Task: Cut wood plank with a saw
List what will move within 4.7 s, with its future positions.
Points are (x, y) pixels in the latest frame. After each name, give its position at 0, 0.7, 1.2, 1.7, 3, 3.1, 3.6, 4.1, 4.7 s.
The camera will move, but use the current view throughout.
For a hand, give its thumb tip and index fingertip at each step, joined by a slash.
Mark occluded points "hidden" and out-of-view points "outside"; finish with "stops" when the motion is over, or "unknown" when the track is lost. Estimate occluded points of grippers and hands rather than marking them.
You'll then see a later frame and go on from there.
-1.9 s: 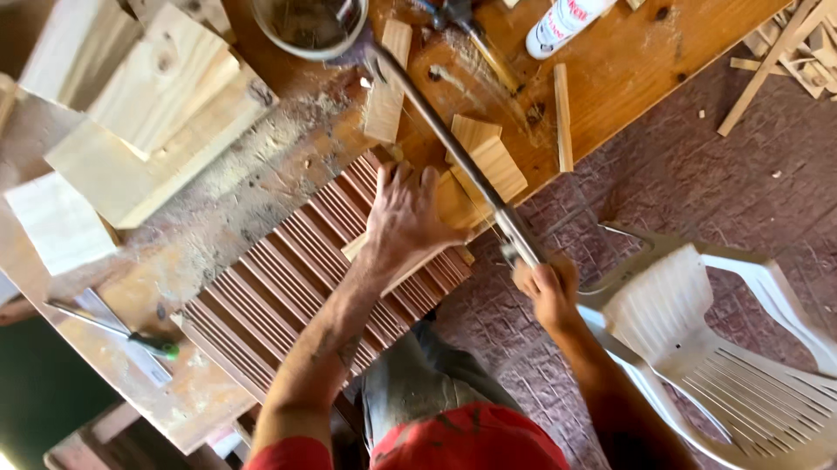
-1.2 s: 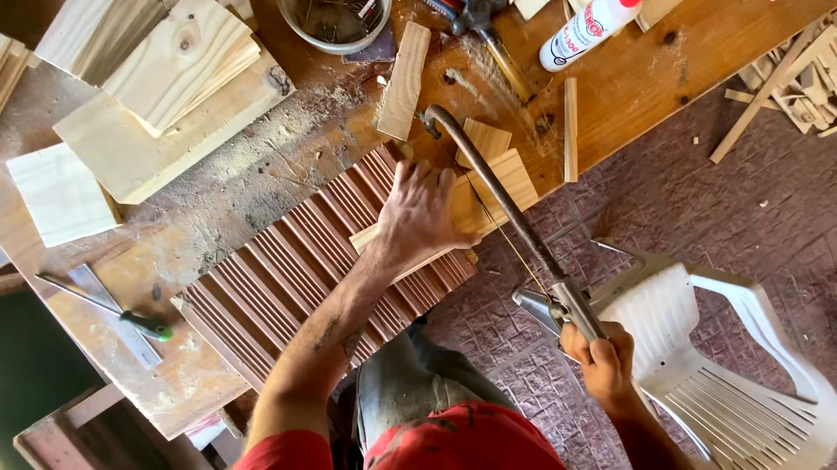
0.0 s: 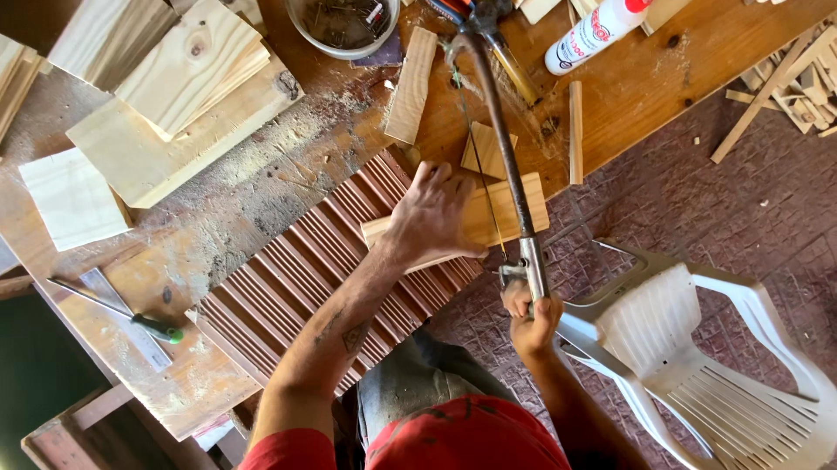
metal hacksaw: (511, 172) (480, 167) (477, 170) (476, 171) (487, 182) (509, 213) (520, 209) (508, 192) (538, 224)
pine plank with saw groove: (455, 222) (445, 229) (445, 229) (445, 218) (445, 207) stops
left hand: (486, 257)/(461, 201) (389, 345)/(391, 310) (383, 336)/(388, 313) (478, 249)/(449, 196) (483, 236)/(445, 193) (479, 235)/(447, 190) (485, 233)/(445, 185) stops
right hand: (543, 299)/(524, 316) (535, 285)/(527, 307) (526, 284)/(521, 310) (530, 281)/(518, 304) (544, 288)/(538, 302) (566, 327)/(571, 341) (582, 322)/(595, 327) (574, 307)/(575, 321) (617, 332)/(601, 364)

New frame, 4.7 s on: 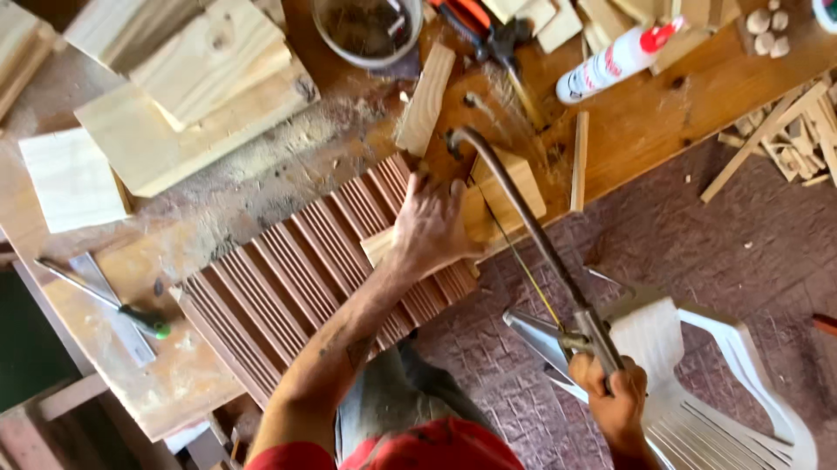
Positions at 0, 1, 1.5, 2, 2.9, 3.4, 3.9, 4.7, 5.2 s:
metal hacksaw: (544, 248) (516, 188) (503, 178) (504, 187) (495, 157) (514, 193) (506, 182) (517, 219) (494, 179)
right hand: (618, 364)/(599, 395) (577, 305)/(574, 338) (569, 291)/(553, 314) (560, 298)/(548, 297) (555, 285)/(541, 295) (566, 301)/(559, 304) (547, 303)/(533, 325) (573, 324)/(571, 360) (537, 297)/(531, 329)

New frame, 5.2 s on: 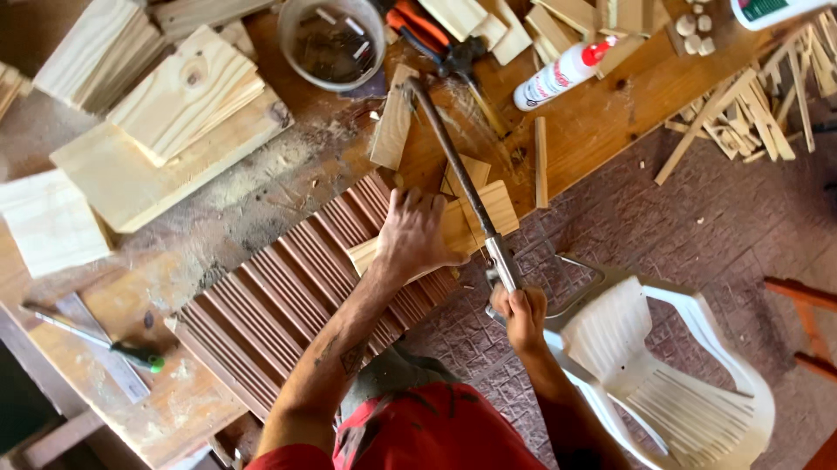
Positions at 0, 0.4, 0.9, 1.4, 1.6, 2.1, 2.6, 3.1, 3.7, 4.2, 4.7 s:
metal hacksaw: (467, 185) (488, 209) (556, 169) (620, 189) (640, 208) (641, 241) (639, 243) (510, 249) (484, 242) (488, 250) (465, 214)
pine plank with saw groove: (434, 235) (436, 238) (439, 238) (433, 234) (432, 242) (424, 239) (438, 255) (414, 249) (426, 239) stops
left hand: (469, 258)/(439, 211) (464, 263)/(439, 219) (463, 266)/(449, 211) (454, 240)/(455, 218) (452, 238)/(453, 231) (431, 225)/(431, 223) (442, 248)/(460, 229) (426, 284)/(420, 219) (432, 276)/(424, 215) stops
right hand: (515, 289)/(513, 318) (545, 331)/(529, 351) (597, 323)/(561, 339) (639, 354)/(594, 364) (662, 368)/(611, 377) (668, 390)/(622, 401) (654, 392)/(611, 403) (569, 380)/(541, 397) (538, 349)/(528, 374) (548, 356)/(533, 380) (511, 305)/(503, 337)

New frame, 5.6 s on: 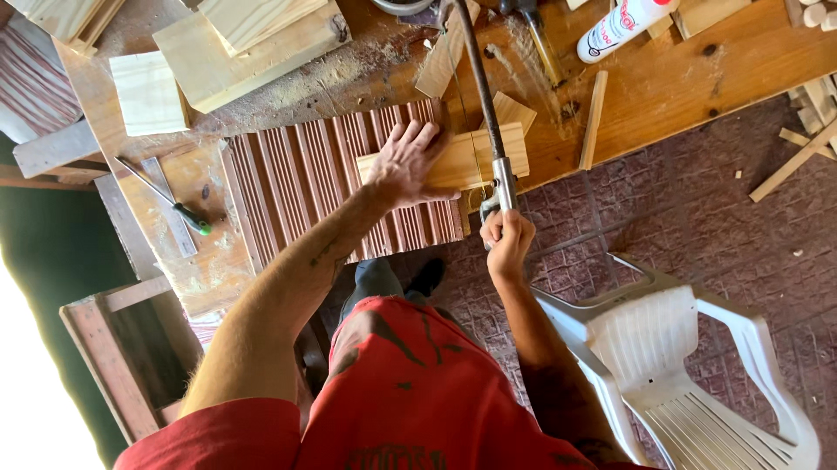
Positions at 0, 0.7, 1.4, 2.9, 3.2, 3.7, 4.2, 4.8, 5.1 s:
metal hacksaw: (487, 104) (489, 120) (507, 212) (492, 113) (496, 140) (492, 106) (496, 152) (504, 172) (505, 184)
right hand: (511, 214)/(499, 249) (498, 240)/(485, 240) (536, 313)/(519, 335) (513, 236)/(498, 260) (522, 248)/(503, 273) (518, 229)/(502, 251) (517, 245)/(506, 269) (524, 275)/(508, 298) (527, 285)/(512, 302)

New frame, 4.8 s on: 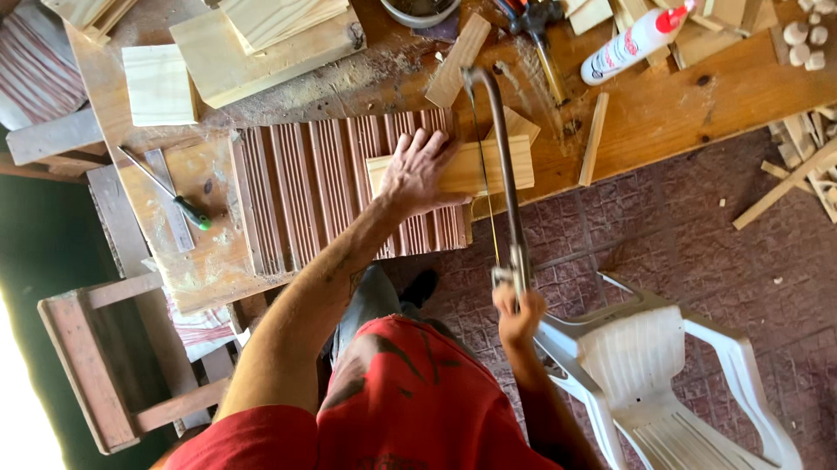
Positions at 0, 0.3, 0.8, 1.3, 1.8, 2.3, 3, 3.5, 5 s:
metal hacksaw: (509, 185) (508, 198) (509, 178) (489, 128) (507, 203) (505, 179) (497, 172) (508, 149) (499, 154)
right hand: (526, 287)/(509, 309) (527, 298)/(511, 314) (518, 290)/(524, 294) (515, 230)/(498, 260) (529, 297)/(514, 323) (519, 291)/(516, 298) (517, 258)/(511, 286) (512, 256)/(490, 281) (532, 246)/(525, 276)

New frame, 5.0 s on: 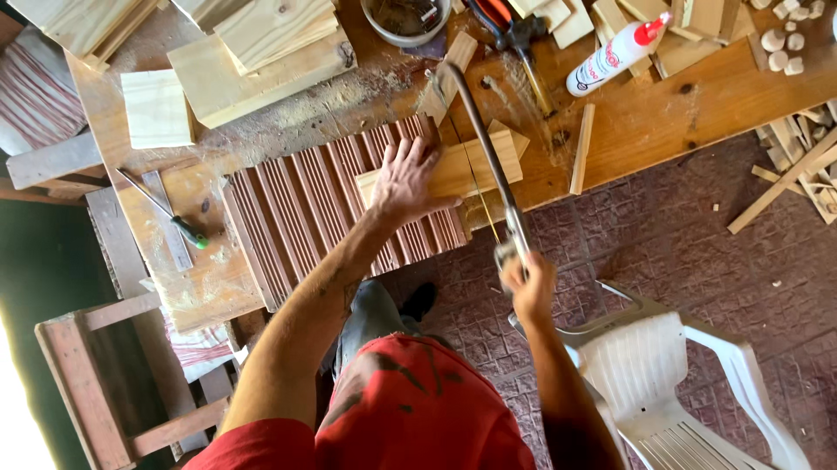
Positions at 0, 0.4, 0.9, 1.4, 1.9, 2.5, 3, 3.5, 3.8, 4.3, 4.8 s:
metal hacksaw: (493, 162) (494, 188) (493, 145) (495, 150) (502, 182) (495, 149) (481, 121) (498, 171) (488, 129) (487, 115) (479, 136)
right hand: (529, 251)/(523, 282) (524, 272)/(515, 302) (517, 253)/(502, 283) (516, 259)/(505, 281) (520, 272)/(514, 292) (520, 254)/(513, 277) (515, 233)/(501, 261) (523, 278)/(518, 294) (517, 235)/(507, 257) (515, 232)/(508, 253) (515, 230)/(505, 259)

